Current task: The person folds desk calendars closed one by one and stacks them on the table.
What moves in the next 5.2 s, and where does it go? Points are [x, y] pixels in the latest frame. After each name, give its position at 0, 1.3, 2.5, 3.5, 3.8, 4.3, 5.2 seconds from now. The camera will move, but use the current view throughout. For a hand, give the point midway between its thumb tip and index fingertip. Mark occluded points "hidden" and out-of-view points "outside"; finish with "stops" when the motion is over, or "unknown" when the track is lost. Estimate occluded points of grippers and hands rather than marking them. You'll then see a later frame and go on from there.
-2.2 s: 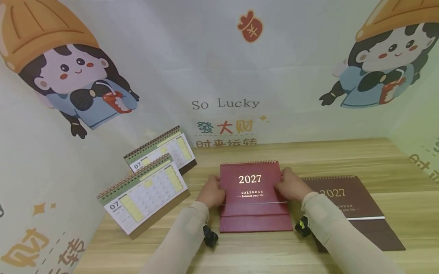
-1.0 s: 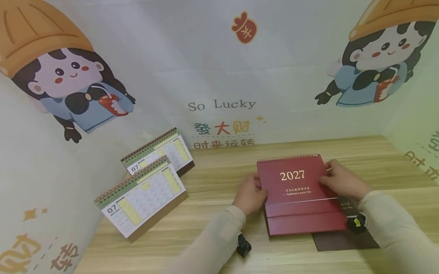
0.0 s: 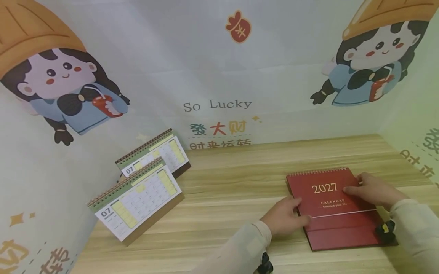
left hand: [294, 201] [282, 193] [218, 191] [166, 204] [132, 201] [98, 185] [108, 196]
right hand: [336, 182] [332, 168] [252, 182] [223, 173] [212, 173] [193, 170] [165, 176]

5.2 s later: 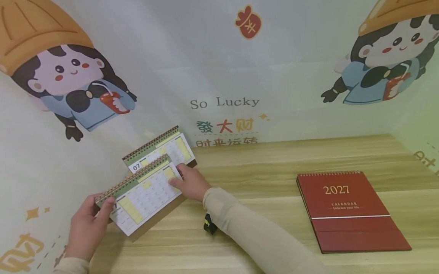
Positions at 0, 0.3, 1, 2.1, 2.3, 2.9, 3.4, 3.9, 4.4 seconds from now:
white 2027 desk calendar with tan base: [143, 196] [144, 196] [147, 196] [155, 194] [156, 194] [158, 194] stops
left hand: [116, 192] [115, 193] [118, 192] [123, 180] [125, 179] [128, 175] stops
right hand: [171, 173] [172, 176] [176, 177] [181, 182] [181, 181] [182, 184] [182, 187] stops

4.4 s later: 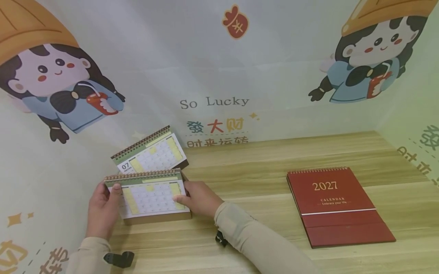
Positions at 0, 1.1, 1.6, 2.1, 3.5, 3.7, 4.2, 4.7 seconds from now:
right hand: [174, 191] [177, 197] [183, 183] [181, 181] [165, 170] stops

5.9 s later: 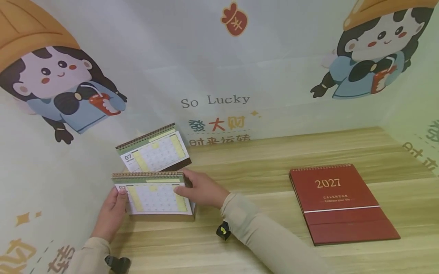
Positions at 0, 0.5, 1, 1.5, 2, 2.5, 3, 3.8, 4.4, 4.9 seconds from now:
left hand: [127, 181] [127, 180] [130, 177] stops
right hand: [171, 179] [173, 181] [173, 186] [173, 189] [171, 189] [185, 183] [180, 181] [163, 175] stops

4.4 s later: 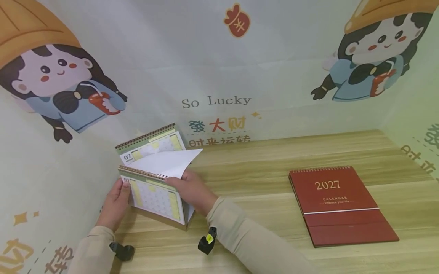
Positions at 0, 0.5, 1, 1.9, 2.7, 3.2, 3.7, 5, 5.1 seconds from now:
white 2027 desk calendar with tan base: [153, 197] [153, 197] [153, 196] [152, 196] [151, 200] [154, 198] [153, 197] [156, 188] [160, 187]
right hand: [162, 174] [161, 174] [161, 174] [160, 174] [162, 179] [160, 179] [164, 185] [169, 171] [173, 168]

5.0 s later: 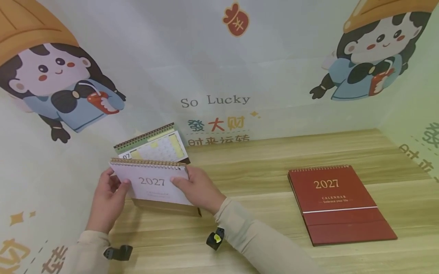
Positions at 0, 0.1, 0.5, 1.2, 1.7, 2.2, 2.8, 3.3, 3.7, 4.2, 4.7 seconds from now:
white 2027 desk calendar with tan base: [155, 187] [159, 187] [182, 183] [227, 181] [238, 182] [241, 178] [245, 194] [246, 197] stops
left hand: [126, 168] [129, 170] [149, 168] [191, 169] [202, 167] [205, 162] [211, 177] [212, 181] [213, 181] [232, 179] [232, 180]
right hand: [168, 171] [172, 167] [197, 158] [238, 148] [252, 149] [258, 158] [259, 173] [261, 175] [260, 176] [247, 173] [246, 175]

